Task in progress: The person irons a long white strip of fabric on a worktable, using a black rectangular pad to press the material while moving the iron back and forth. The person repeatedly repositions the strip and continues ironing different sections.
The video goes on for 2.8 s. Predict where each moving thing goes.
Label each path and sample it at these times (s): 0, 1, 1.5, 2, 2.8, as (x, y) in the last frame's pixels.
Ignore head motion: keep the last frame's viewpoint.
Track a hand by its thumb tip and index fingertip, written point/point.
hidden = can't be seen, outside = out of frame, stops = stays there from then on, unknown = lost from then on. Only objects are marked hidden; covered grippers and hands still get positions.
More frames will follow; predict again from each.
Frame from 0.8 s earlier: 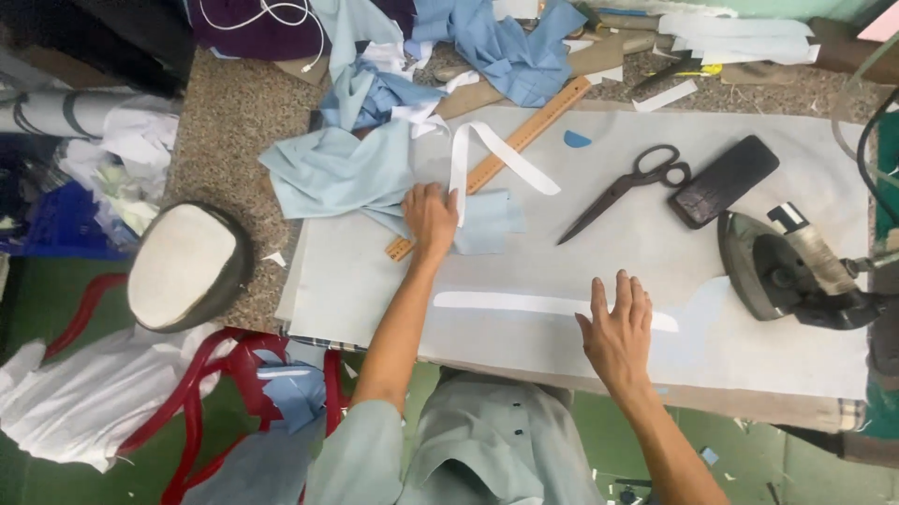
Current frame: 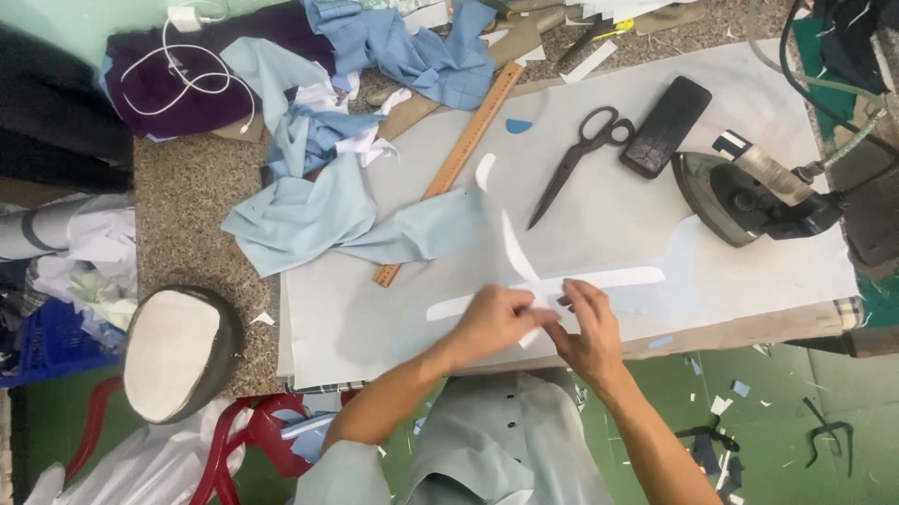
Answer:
long white fabric strip: (517, 255) (549, 333) (542, 289) (528, 286) (537, 288)
left hand: (548, 310)/(518, 320) (445, 347)/(442, 348) (423, 313)/(418, 308) (374, 321)/(370, 315) (440, 321)/(430, 301)
right hand: (547, 315)/(565, 288) (630, 326)/(626, 332) (641, 282)/(680, 272) (527, 310)/(531, 276) (617, 307)/(636, 277)

